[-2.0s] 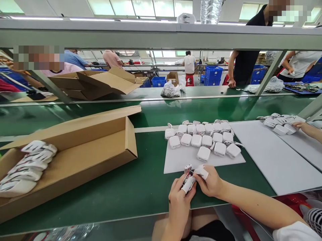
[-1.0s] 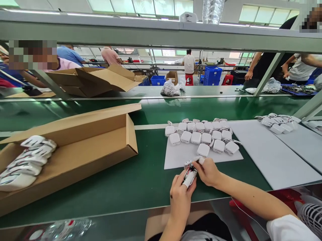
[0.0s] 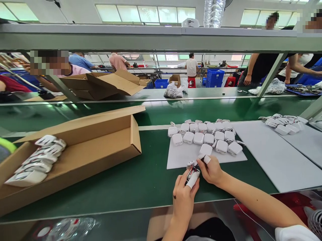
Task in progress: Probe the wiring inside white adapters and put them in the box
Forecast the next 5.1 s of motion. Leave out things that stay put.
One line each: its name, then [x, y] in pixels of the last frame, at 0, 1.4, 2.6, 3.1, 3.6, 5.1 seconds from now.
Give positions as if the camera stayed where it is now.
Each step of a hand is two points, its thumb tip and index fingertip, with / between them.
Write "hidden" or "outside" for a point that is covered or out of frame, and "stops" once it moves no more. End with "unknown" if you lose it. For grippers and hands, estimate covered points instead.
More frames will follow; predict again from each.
right hand: [199, 161]/[199, 167] [201, 167]/[199, 169] [200, 163]/[198, 165] [201, 159]/[200, 164] [194, 164]/[195, 168] [195, 158]/[199, 167]

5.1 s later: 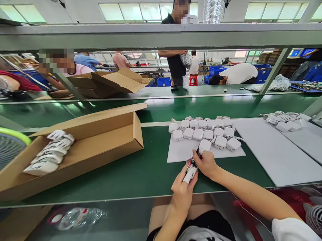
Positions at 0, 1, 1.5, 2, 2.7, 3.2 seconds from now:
black tweezers: [196, 157] [214, 151] [227, 165] [201, 157] [186, 152] [188, 154]
left hand: [194, 174]/[193, 165] [187, 176]/[185, 161] [185, 176]/[186, 164] [186, 174]/[185, 165] stops
right hand: [193, 152]/[198, 160] [212, 137]/[213, 148] [231, 156]/[227, 192] unknown

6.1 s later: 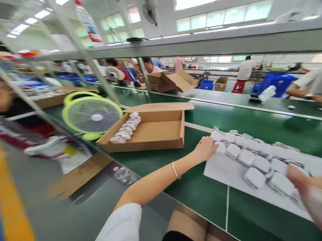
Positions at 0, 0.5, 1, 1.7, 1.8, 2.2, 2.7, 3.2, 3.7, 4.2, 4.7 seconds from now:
white adapter with wiring: [219, 148] [227, 165] [241, 191] [240, 195] [239, 197] [240, 197] [233, 190] [235, 190] [235, 190] [235, 192] [233, 197]
black tweezers: hidden [270, 176] [262, 188] [258, 188] [257, 188] [266, 183] [244, 189] [244, 183] [242, 184] [241, 184] [254, 180]
left hand: [220, 146]/[215, 145] [225, 175]/[223, 164] [237, 205]/[236, 185] [237, 210]/[235, 188] [236, 210]/[234, 192] [236, 210]/[237, 193] [230, 201]/[227, 185] [232, 202]/[237, 193] [232, 203]/[237, 191] [231, 204]/[238, 200] [231, 206]/[235, 206]

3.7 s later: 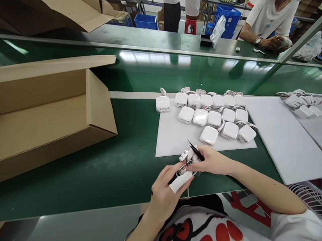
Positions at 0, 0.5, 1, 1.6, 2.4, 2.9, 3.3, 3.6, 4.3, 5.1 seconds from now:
white adapter with wiring: [184, 171] [185, 172] [185, 175] [186, 176] [187, 176] stops
black tweezers: [196, 151] [196, 150] [206, 145] [215, 177] [215, 184] [209, 172] [204, 169] [200, 168] [201, 164] hidden
left hand: [188, 175]/[190, 165] [188, 176]/[193, 171] [188, 177]/[191, 176] [190, 177]/[193, 172] [189, 177]/[193, 173] [189, 176]/[193, 174] [190, 176]/[193, 172] [192, 176]/[195, 171] [192, 175]/[195, 169] [192, 176]/[195, 174]
right hand: [186, 170]/[189, 163] [190, 168]/[191, 162] [198, 138]/[199, 150] [204, 179]/[197, 179] [202, 179]/[194, 179] [197, 169]/[190, 172] [187, 164]/[191, 173] [200, 173]/[191, 171] [192, 166]/[190, 169] [188, 168]/[186, 170]

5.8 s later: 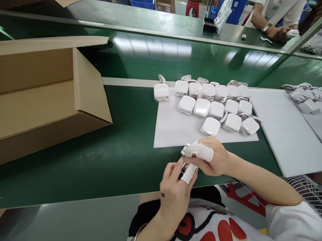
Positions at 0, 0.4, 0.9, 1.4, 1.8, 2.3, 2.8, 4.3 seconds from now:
black tweezers: hidden [202, 153] [208, 153] [210, 150] [213, 156] [197, 156] [212, 154] [200, 150]
left hand: [192, 168]/[195, 165] [192, 168]/[195, 165] [192, 169]/[195, 162] [192, 169]/[195, 162] [193, 168]/[195, 162] [193, 169]/[194, 162] [193, 168]/[193, 162] [192, 167]/[175, 161]
right hand: [189, 158]/[184, 159] [194, 156]/[191, 160] [203, 150]/[200, 155] [203, 151]/[204, 162] [203, 155]/[201, 162] [194, 157]/[192, 162] [198, 154]/[195, 160] [192, 152]/[198, 163]

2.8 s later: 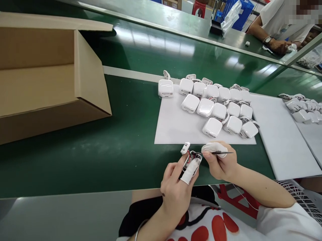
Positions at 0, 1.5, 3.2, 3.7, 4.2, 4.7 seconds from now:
white adapter with wiring: [191, 166] [192, 164] outside outside stops
white adapter with wiring: [166, 88] [166, 88] [166, 88] [166, 88] [169, 89] [192, 163]
black tweezers: [217, 153] [204, 149] hidden [236, 137] [231, 139] [224, 147]
left hand: [193, 167]/[195, 160] [193, 166]/[179, 157] outside outside [174, 81]/[170, 79] [191, 167]/[191, 153]
right hand: [204, 152]/[200, 158] [197, 150]/[201, 161] unknown

